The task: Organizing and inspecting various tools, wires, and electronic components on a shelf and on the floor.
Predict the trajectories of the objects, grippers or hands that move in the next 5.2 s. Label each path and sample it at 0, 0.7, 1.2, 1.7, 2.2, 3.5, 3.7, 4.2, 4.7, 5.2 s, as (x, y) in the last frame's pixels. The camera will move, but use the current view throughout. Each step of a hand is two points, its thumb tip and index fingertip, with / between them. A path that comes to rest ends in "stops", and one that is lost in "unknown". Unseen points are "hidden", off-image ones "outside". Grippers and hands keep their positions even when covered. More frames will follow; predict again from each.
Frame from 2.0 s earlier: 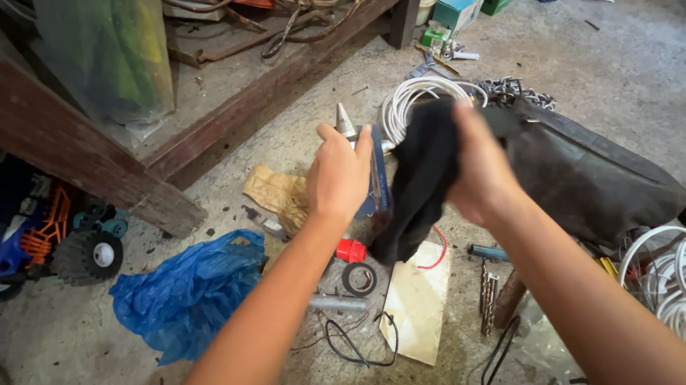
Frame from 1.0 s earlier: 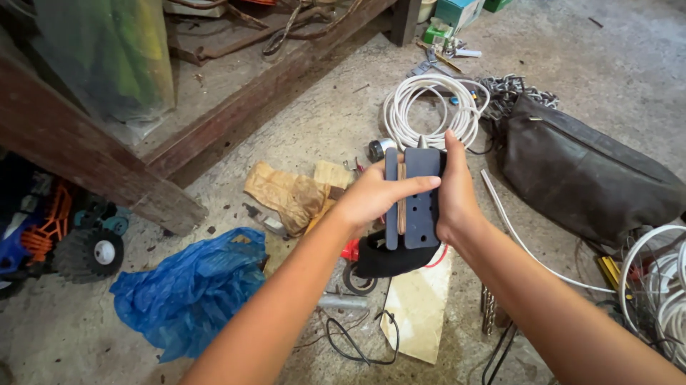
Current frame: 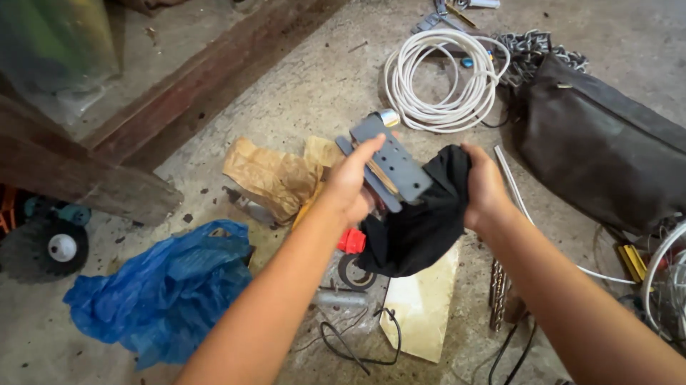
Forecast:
metal plumb bob with blue holder: (386, 166) (401, 224) (369, 205) (388, 109) hidden hidden hidden hidden hidden hidden
black cloth: (420, 225) (427, 213) (425, 226) (466, 248) (466, 248) hidden hidden hidden hidden hidden
left hand: (380, 141)/(391, 143) (415, 227)/(406, 188) (376, 206)/(381, 198) (368, 138)/(393, 97) unknown
right hand: (466, 142)/(444, 155) (449, 152)/(433, 162) (452, 166)/(451, 175) (429, 54)/(389, 119) unknown

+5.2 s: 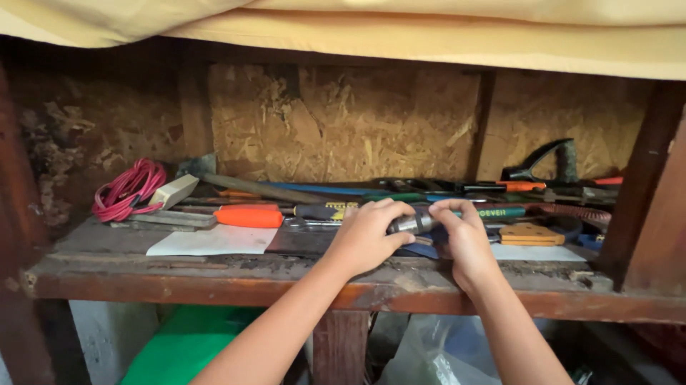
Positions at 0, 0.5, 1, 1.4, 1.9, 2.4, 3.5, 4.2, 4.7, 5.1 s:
metal plumb bob with blue holder: (416, 228) (413, 229) (386, 216) (325, 209) (336, 191) (332, 233) (338, 224) (351, 228) (372, 222) (372, 222)
left hand: (412, 240)/(408, 216) (406, 240)/(412, 214) (380, 213)/(383, 200) (322, 196)/(322, 192) (335, 176)/(339, 180) (331, 217)/(332, 225) (340, 236)/(328, 211) (324, 234)/(331, 215) (330, 250)/(336, 242) (336, 285)/(338, 268)
right hand: (438, 208)/(438, 206) (431, 228)/(436, 206) (419, 222)/(425, 194) (451, 209)/(451, 195) (456, 212)/(462, 198) (452, 214)/(456, 201) (407, 233)/(399, 233) (412, 235)/(407, 234) (373, 279)/(378, 264) (365, 309)/(375, 279)

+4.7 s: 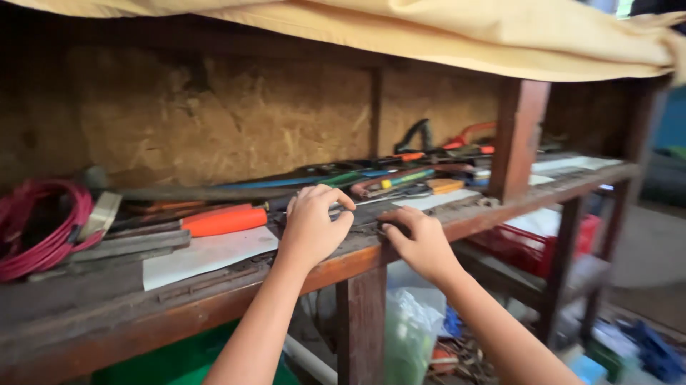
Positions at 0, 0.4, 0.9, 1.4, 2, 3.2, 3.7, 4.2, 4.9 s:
left hand: (345, 214)/(346, 207) (383, 233)/(375, 221) (444, 287)/(441, 275) outside outside outside outside outside outside
right hand: (388, 226)/(383, 215) (398, 248)/(393, 225) (526, 340)/(515, 317) outside outside outside outside outside outside

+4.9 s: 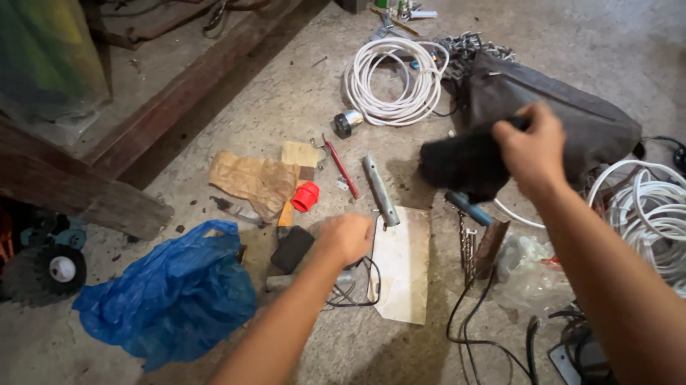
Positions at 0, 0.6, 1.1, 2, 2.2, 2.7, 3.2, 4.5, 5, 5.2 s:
black cloth: (469, 163) (454, 171) (471, 157) (470, 162) (473, 164) (503, 123) (515, 110) (509, 120) (593, 75) (450, 101)
small coil of white cable: (393, 82) (393, 82) (393, 82) (413, 106) (416, 117) (408, 132) (359, 140) (451, 115) (317, 70) outside
left hand: (362, 243)/(365, 239) (387, 211)/(384, 183) (398, 147)/(401, 108) (418, 167)/(402, 147) (423, 176)/(406, 160) (395, 138)/(376, 126) (323, 95)/(330, 111) (381, 78)/(380, 86) (325, 40)/(314, 65) (391, 45)/(367, 63)
right hand: (499, 131)/(512, 125) (490, 157)/(495, 148) (474, 158)/(473, 150) (472, 191)/(480, 163) (490, 173)/(491, 168) (533, 118)/(526, 110) (572, 90)/(541, 77) (524, 51)/(493, 59) (640, 36)/(598, 22) (509, 34)/(455, 46)

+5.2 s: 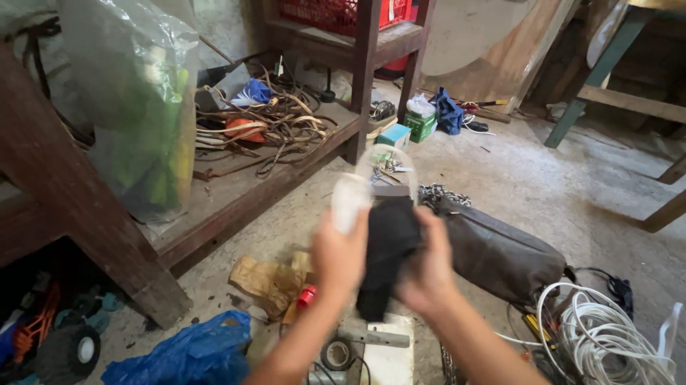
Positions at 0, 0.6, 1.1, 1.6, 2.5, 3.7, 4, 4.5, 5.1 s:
black cloth: (388, 251) (410, 269) (397, 266) (411, 253) (387, 255) (424, 296) (428, 275) (415, 285) (441, 260)
small coil of white cable: (359, 203) (420, 247) (367, 243) (350, 240) (333, 218) (378, 242) (378, 248) (368, 319) (370, 288)
left hand: (365, 213)/(352, 219) (381, 220)/(382, 225) (371, 213)/(391, 210) (339, 196)/(363, 203) (367, 199)/(363, 201) (340, 230)/(356, 218) (354, 241)/(353, 246) (371, 289)/(366, 285) (367, 264)/(357, 258)
right hand: (431, 211)/(404, 213) (421, 229)/(407, 237) (395, 233)/(384, 238) (443, 210)/(423, 213) (368, 262)/(376, 224) (439, 237)/(420, 239) (443, 223)/(435, 230) (409, 232)/(395, 239) (441, 200)/(424, 217)

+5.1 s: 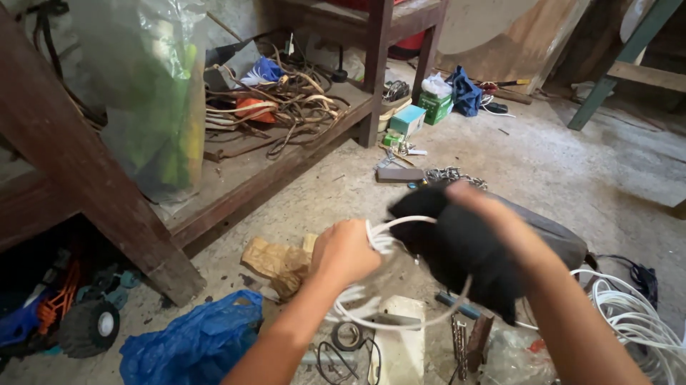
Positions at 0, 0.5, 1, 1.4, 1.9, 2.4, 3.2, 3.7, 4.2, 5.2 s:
black cloth: (463, 246) (427, 246) (473, 234) (437, 256) (459, 269) (484, 256) (413, 325) (444, 335) (444, 335) hidden
small coil of white cable: (386, 273) (373, 224) (350, 206) (395, 232) (414, 243) (404, 221) (393, 253) (365, 263) (364, 213) hidden
left hand: (383, 248)/(372, 242) (360, 216)/(355, 223) (337, 204)/(331, 209) (380, 231)/(374, 230) (389, 237)/(382, 236) (372, 229)/(371, 223) (361, 249)/(350, 256) (347, 253)/(339, 257) (356, 199)/(354, 201) unknown
right hand: (464, 182)/(444, 200) (443, 207)/(438, 212) (523, 205)/(491, 199) (420, 244)/(443, 179) (477, 201)/(452, 209) (531, 210)/(508, 211) (460, 254)/(447, 250) (427, 238)/(437, 239) (378, 222)/(374, 215) unknown

